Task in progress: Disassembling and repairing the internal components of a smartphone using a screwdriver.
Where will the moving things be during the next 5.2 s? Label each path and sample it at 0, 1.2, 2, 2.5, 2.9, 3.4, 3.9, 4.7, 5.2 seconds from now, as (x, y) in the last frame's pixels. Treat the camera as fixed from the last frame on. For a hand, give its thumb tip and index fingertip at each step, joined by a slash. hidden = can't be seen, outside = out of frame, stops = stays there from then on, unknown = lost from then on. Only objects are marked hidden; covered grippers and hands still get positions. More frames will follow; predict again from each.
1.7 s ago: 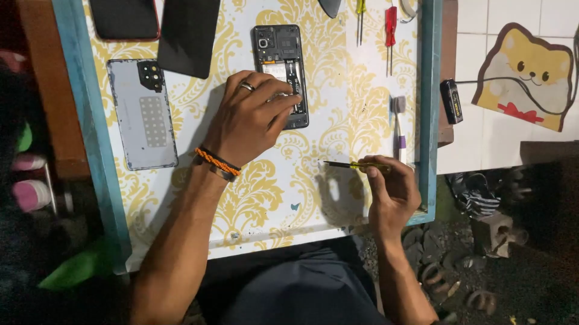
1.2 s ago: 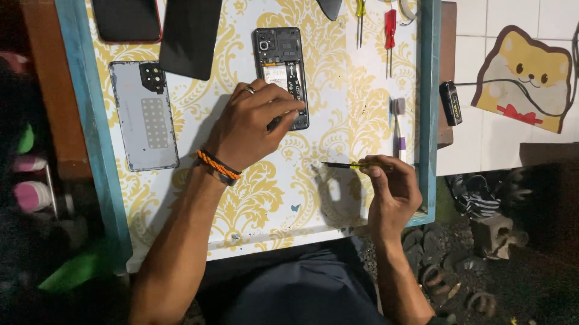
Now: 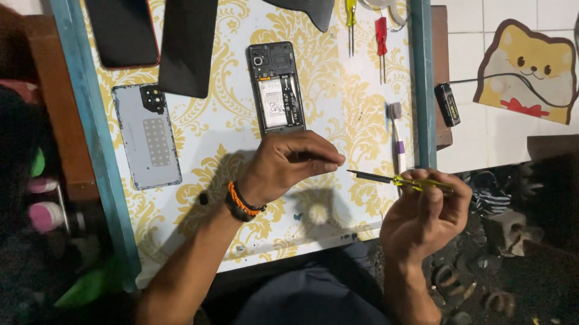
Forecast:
yellow-handled screwdriver with black shaft: (398, 181) (394, 199) (395, 196) (378, 172) (303, 143) (299, 133) (295, 127) (279, 124) (287, 118)
left hand: (337, 166)/(341, 157) (341, 184)/(339, 172) (346, 182)/(343, 174) (288, 119)/(293, 106) (258, 119)/(259, 105) (261, 122)/(260, 109) (260, 122)/(259, 111) (261, 124)/(258, 112) (271, 131)/(271, 114)
right hand: (438, 187)/(442, 175) (429, 218)/(438, 208) (428, 210)/(441, 207) (410, 178)/(421, 172) (314, 141)/(324, 129) (311, 130)/(320, 117) (306, 125)/(314, 113) (263, 129)/(271, 117) (267, 117)/(290, 112)

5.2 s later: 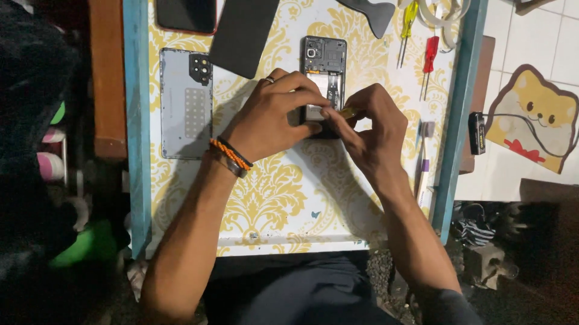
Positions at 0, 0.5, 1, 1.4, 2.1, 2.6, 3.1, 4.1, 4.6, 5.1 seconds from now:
left hand: (319, 124)/(325, 107) (335, 121)/(331, 122) (332, 117)/(337, 121) (328, 119)/(339, 117) (336, 120)/(340, 110) (337, 121)/(335, 118) (334, 117)/(329, 125) (334, 113)/(338, 120) (337, 114)/(339, 119) (323, 140)/(327, 113)
right hand: (324, 109)/(349, 108) (345, 115)/(340, 98) (349, 118)/(343, 102) (336, 120)/(344, 103) (332, 124)/(345, 108) (332, 123)/(345, 107) (335, 122)/(343, 103) (338, 121)/(348, 101) (338, 123)/(344, 100) (340, 123)/(342, 111)

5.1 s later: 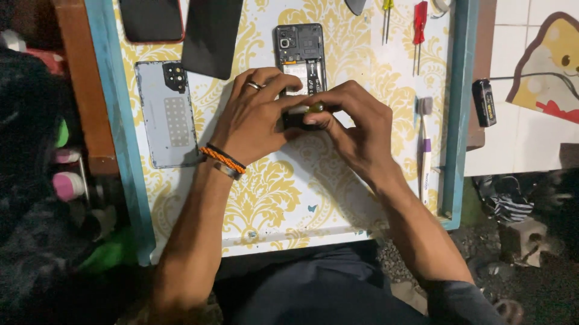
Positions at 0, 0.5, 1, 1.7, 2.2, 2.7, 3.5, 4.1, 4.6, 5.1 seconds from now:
yellow-handled screwdriver with black shaft: (314, 108) (436, 95) (442, 116) (429, 116) (403, 139) (400, 145) (396, 153) (392, 154) (356, 128) (312, 121)
left hand: (304, 132)/(304, 104) (301, 132)/(306, 104) (299, 131)/(307, 103) (302, 132)/(308, 101) (348, 138)/(349, 125) (355, 132)/(351, 134) (356, 136)/(349, 139) (358, 138)/(351, 137) (290, 101)/(292, 90) (284, 111)/(283, 100)
right hand: (305, 115)/(306, 102) (492, 99)/(484, 80) (461, 120)/(462, 108) (447, 119)/(445, 108) (432, 143)/(426, 131) (431, 149)/(423, 136) (420, 158)/(418, 146) (409, 158)/(410, 148) (370, 126)/(370, 115) (317, 120)/(316, 109)

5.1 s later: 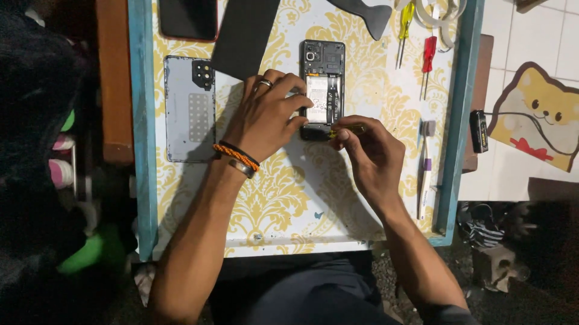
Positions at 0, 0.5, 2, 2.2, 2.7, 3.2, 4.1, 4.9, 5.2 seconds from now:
yellow-handled screwdriver with black shaft: (337, 132) (331, 134) (320, 128) (317, 128) (325, 130) (323, 132) (318, 133) stops
left hand: (304, 120)/(305, 110) (304, 121)/(304, 111) (324, 140)/(313, 127) (321, 133)/(311, 132) (304, 125)/(309, 136) (296, 131)/(301, 127) (298, 129)/(302, 127) (294, 133)/(297, 128) (299, 127)/(300, 127)
right hand: (342, 131)/(341, 120) (333, 132)/(332, 123) (307, 138)/(317, 120) (319, 130)/(311, 116) (324, 134)/(316, 115) (306, 143)/(322, 123) (312, 146)/(316, 128) (310, 136)/(307, 115) (305, 142)/(312, 126)

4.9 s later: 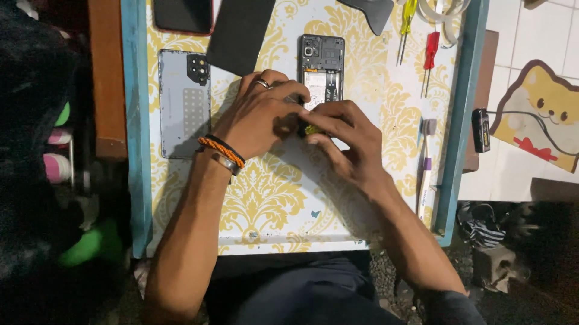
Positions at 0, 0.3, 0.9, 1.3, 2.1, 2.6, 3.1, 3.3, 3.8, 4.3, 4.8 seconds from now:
yellow-handled screwdriver with black shaft: (311, 130) (314, 132) (312, 134) (311, 135) (315, 131) (323, 133) (340, 120) (444, 122) (440, 137) (440, 136) (423, 155)
left hand: (293, 130)/(295, 124) (298, 124)/(298, 124) (294, 123)/(299, 123) (295, 122)/(301, 124) (298, 123)/(300, 123) (296, 124)/(302, 121) (299, 124)/(304, 121) (297, 123)/(304, 121) (299, 122)/(306, 119) (301, 121)/(308, 118) (371, 150)/(376, 138)
right hand: (308, 133)/(304, 112) (302, 139)/(309, 123) (310, 139)/(306, 123) (305, 141)/(300, 125) (317, 135)/(304, 118) (304, 139)/(307, 129) (321, 128)/(329, 112) (475, 123)/(479, 112) (455, 141)/(457, 129) (457, 141)/(457, 128) (460, 164)/(449, 144)

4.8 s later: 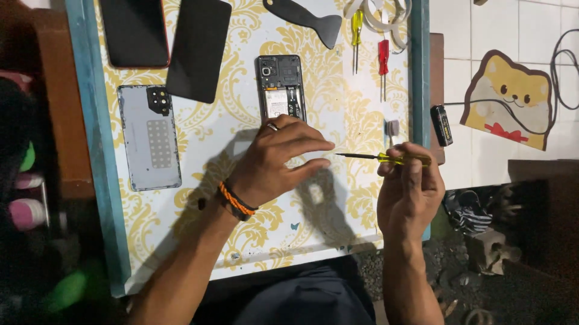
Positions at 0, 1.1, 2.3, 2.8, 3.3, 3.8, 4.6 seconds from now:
yellow-handled screwdriver with black shaft: (383, 158) (393, 176) (387, 180) (386, 180) (380, 180) (383, 168) (311, 67)
left hand: (329, 160)/(332, 149) (325, 156)/(336, 152) (333, 171)/(333, 148) (332, 169)/(332, 148) (331, 165)/(331, 146) (330, 164)/(332, 136) (263, 73)/(264, 57)
right hand: (416, 163)/(404, 145) (435, 186)/(424, 166) (428, 197)/(418, 178) (426, 197)/(415, 177) (409, 193)/(407, 181) (418, 176)/(413, 164) (319, 59)/(321, 54)

